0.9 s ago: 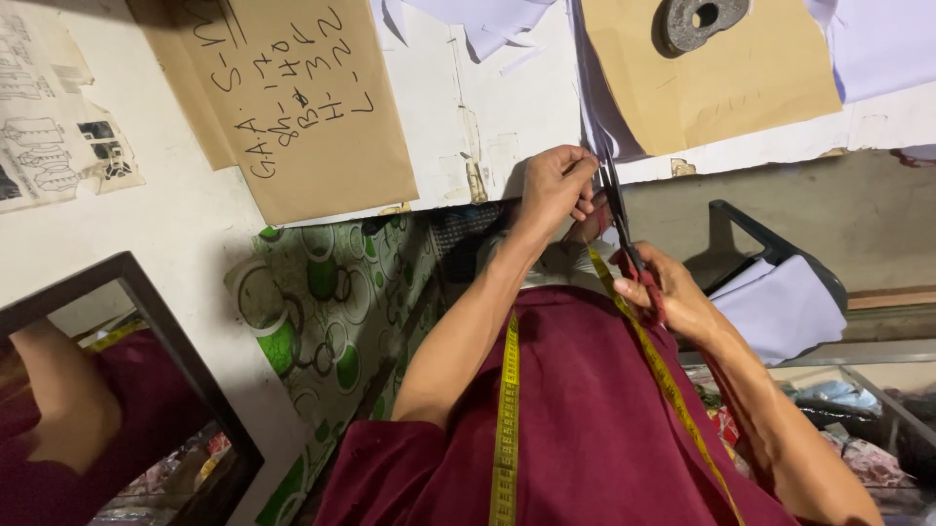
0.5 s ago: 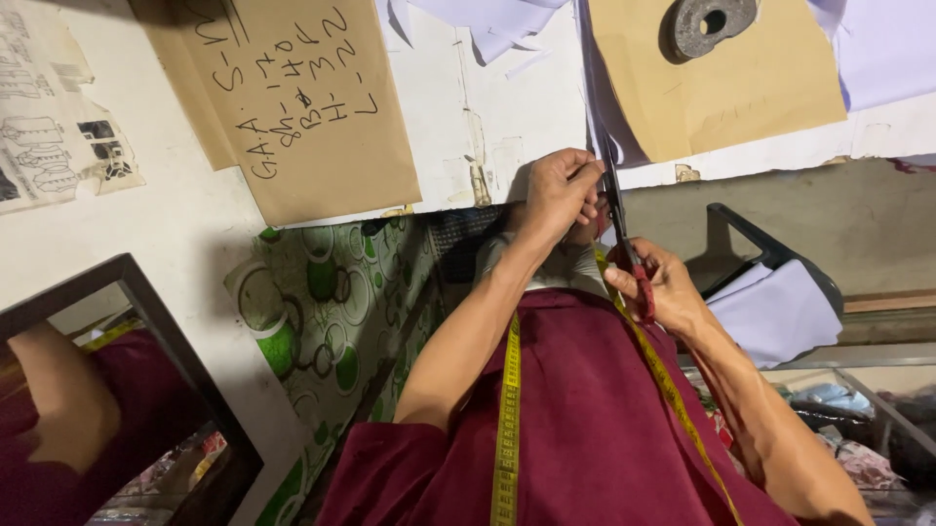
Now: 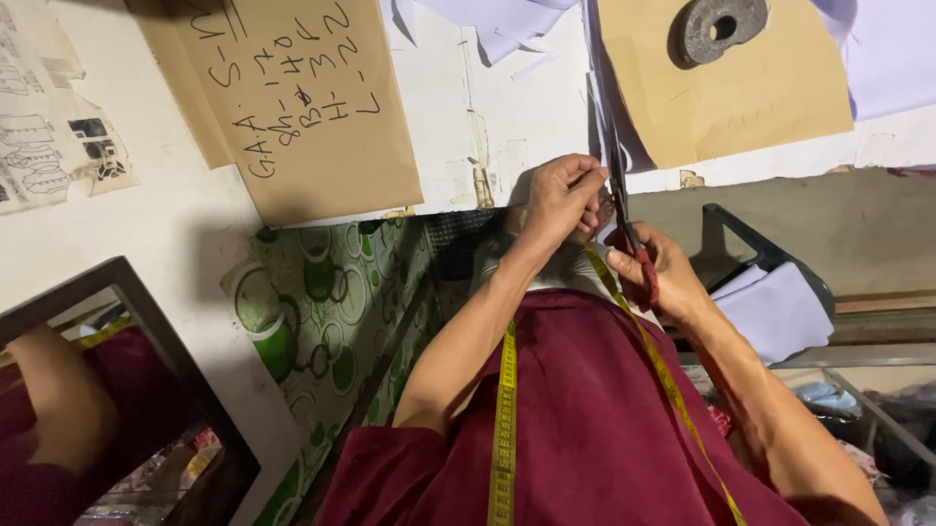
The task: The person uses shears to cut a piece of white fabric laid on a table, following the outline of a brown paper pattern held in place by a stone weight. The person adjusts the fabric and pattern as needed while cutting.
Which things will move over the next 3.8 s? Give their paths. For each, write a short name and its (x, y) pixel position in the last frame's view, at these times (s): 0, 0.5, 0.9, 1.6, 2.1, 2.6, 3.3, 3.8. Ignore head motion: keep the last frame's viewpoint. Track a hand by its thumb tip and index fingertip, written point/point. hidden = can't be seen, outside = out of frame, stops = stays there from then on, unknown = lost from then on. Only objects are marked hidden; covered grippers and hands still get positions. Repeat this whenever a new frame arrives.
red-handled shears: (627, 226) (625, 209) (617, 195) (616, 170) (617, 143) (622, 126) (614, 115) (623, 191)
narrow white fabric strip: (600, 124) (595, 122) (595, 122) (594, 116) (596, 107) (597, 100) (591, 93) hidden
left hand: (602, 172)/(603, 172) (598, 172)/(600, 173) (595, 173)/(599, 173) (594, 168)/(596, 170) (596, 168)/(597, 169) (591, 176)/(594, 172) (590, 176)/(597, 175) (450, 25)/(446, 31)
right hand: (608, 255)/(617, 256) (601, 239)/(613, 246) (591, 232)/(607, 238) (592, 202)/(608, 212) (590, 176)/(609, 199) (597, 159)/(614, 173) (588, 157)/(606, 162) (607, 236)/(631, 247)

